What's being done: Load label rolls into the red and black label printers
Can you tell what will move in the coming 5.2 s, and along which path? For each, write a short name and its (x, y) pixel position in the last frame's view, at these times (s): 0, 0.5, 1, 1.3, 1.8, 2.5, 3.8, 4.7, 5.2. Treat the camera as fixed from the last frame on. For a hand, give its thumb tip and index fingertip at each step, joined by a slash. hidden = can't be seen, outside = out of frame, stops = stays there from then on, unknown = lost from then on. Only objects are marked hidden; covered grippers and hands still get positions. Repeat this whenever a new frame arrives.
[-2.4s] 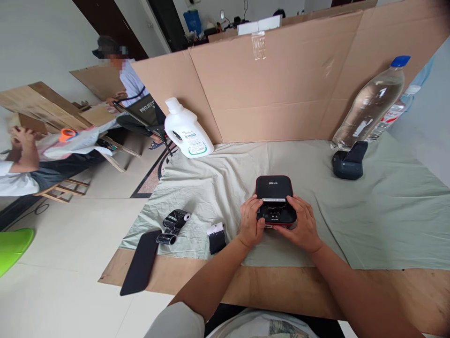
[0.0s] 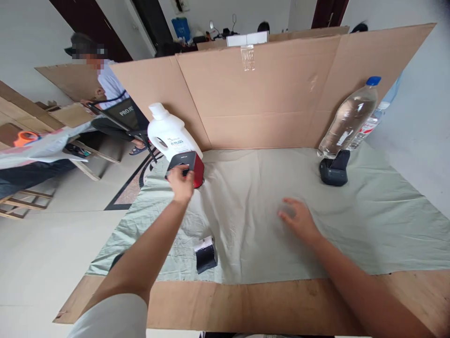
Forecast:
small black label printer: (333, 172) (332, 170) (271, 227) (269, 230) (269, 228) (269, 230) (271, 230) (269, 229) (268, 229)
left hand: (191, 173)/(189, 168) (273, 254)/(276, 232) (257, 239)/(259, 220) (256, 238)/(258, 219) (257, 236)/(258, 219) (256, 222)/(255, 203) (263, 228)/(277, 213) (260, 225)/(263, 203) (257, 225)/(265, 204)
right hand: (281, 210)/(282, 198) (320, 176)/(350, 170) (264, 240)/(283, 212) (281, 228)/(279, 215) (272, 233)/(277, 233) (272, 231)/(270, 222) (271, 232)/(278, 215) (276, 223)/(266, 209) (275, 223)/(263, 210)

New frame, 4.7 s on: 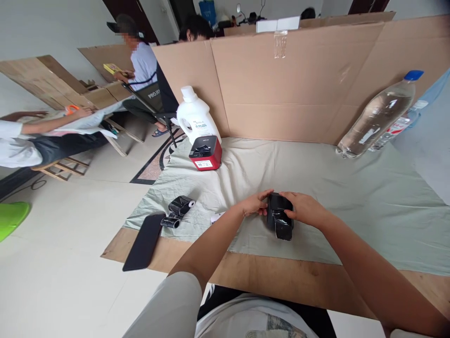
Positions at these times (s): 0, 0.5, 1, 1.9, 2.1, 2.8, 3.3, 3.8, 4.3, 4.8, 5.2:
white label roll with short black tail: (217, 218) (217, 218) (217, 218) (217, 218) (217, 218) (217, 218) (217, 218) (260, 229) (293, 202) stops
black label roll with long tail: hidden hidden (282, 211) (289, 210) (290, 208) (237, 216) (188, 240) (209, 229) stops
left hand: (271, 208)/(275, 190) (268, 208)/(276, 191) (270, 208)/(273, 194) (287, 207)/(285, 201) (284, 204)/(284, 201) (237, 211)/(242, 202) (202, 220)/(206, 213) (257, 227)/(262, 217) (286, 205)/(290, 200) (286, 205)/(289, 201) (286, 205)/(288, 209)
right hand: (286, 209)/(278, 195) (286, 208)/(275, 196) (294, 194)/(295, 186) (298, 200)/(295, 193) (298, 199)/(295, 193) stops

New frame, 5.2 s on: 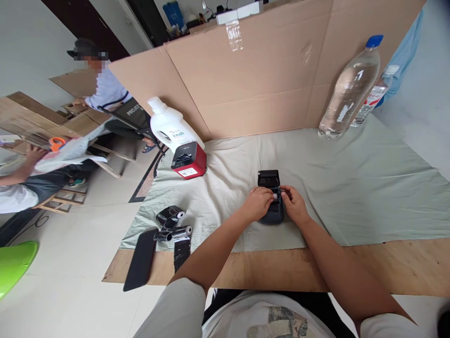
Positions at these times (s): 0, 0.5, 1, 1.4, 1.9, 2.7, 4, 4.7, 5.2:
small black label printer: (270, 200) (270, 200) (270, 200) (268, 199) (269, 200) (269, 203) (332, 146) (336, 151) (336, 151)
left hand: (272, 199)/(275, 201) (265, 212)/(269, 205) (268, 213)/(270, 206) (260, 189)/(261, 172) (265, 184)/(266, 169) (269, 215)/(272, 201) (277, 232)/(277, 212) (169, 167)/(169, 166) (174, 168)/(180, 166)
right hand: (282, 192)/(279, 188) (282, 208)/(272, 203) (270, 209)/(266, 208) (269, 215)/(269, 211) (269, 216)/(268, 212) (268, 220)/(267, 206) (321, 154)/(336, 139) (219, 168)/(222, 153) (195, 181)/(200, 162)

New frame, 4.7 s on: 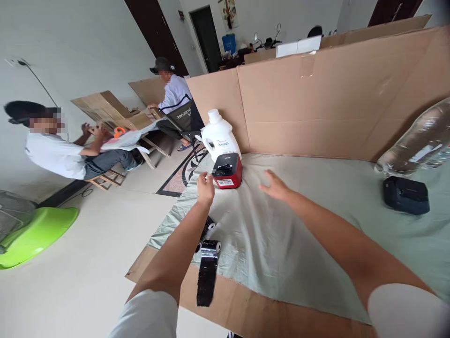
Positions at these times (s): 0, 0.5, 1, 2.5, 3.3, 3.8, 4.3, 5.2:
red and black label printer: (228, 171) (232, 177) (306, 224) (315, 235) (318, 237) (318, 237) stops
black label roll with curled tail: (210, 225) (210, 225) (210, 225) (210, 225) (210, 225) (210, 225) (210, 225) (227, 216)
black label roll with streaked tail: hidden hidden hidden hidden (330, 239) (327, 236) (254, 287) (277, 281)
left hand: (213, 175)/(211, 173) (218, 177)/(221, 176) (293, 251)/(288, 227) (295, 239)/(297, 214) (311, 226)/(319, 223) (315, 233)/(318, 225) (249, 255)/(249, 242) (227, 226)/(228, 217)
right hand: (260, 185)/(263, 170) (235, 195)/(242, 175) (327, 280)/(338, 242) (332, 257)/(336, 235) (350, 273)/(337, 233) (345, 270)/(337, 235) (341, 265)/(334, 236) (338, 263)/(332, 238)

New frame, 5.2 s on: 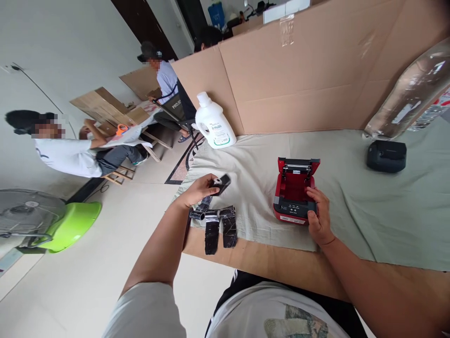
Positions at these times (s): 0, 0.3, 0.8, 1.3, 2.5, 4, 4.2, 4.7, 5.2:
red and black label printer: (295, 194) (295, 194) (297, 194) (297, 194) (296, 193) (293, 196) (283, 190) (232, 147) (229, 148)
black label roll with curled tail: (220, 185) (277, 232) (299, 192) (299, 193) hidden hidden hidden hidden hidden
left hand: (220, 191)/(222, 186) (277, 238)/(287, 232) (294, 195)/(300, 189) (297, 195)/(298, 191) (281, 210)/(281, 188) (275, 192)/(275, 178) (266, 185)/(269, 175) (224, 142)/(227, 140) unknown
right hand: (310, 210)/(307, 193) (308, 210)/(307, 193) (315, 209)/(310, 192) (313, 210)/(303, 202) (290, 217)/(307, 196) (302, 230)/(317, 189) (299, 232)/(309, 191) (291, 217)/(297, 194) (297, 209)/(297, 196)

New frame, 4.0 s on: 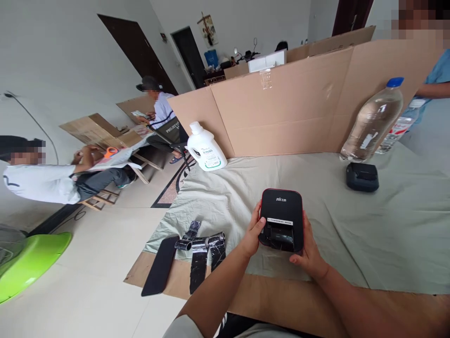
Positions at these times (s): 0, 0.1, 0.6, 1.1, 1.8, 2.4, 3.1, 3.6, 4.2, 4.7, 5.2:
red and black label printer: (281, 220) (272, 214) (223, 171) stops
small black label printer: (362, 177) (362, 177) (362, 177) (362, 177) (350, 177) (286, 209) (287, 213) (287, 212) stops
left hand: (263, 217)/(264, 202) (255, 209)/(257, 198) (215, 166)/(217, 164) unknown
right hand: (292, 258)/(303, 212) (288, 260)/(296, 214) (282, 242)/(286, 217) (287, 233)/(286, 219) (341, 183)/(359, 173) (280, 220)/(289, 206) (290, 216)/(290, 213) (290, 215)/(297, 201) (296, 213)/(298, 203) stops

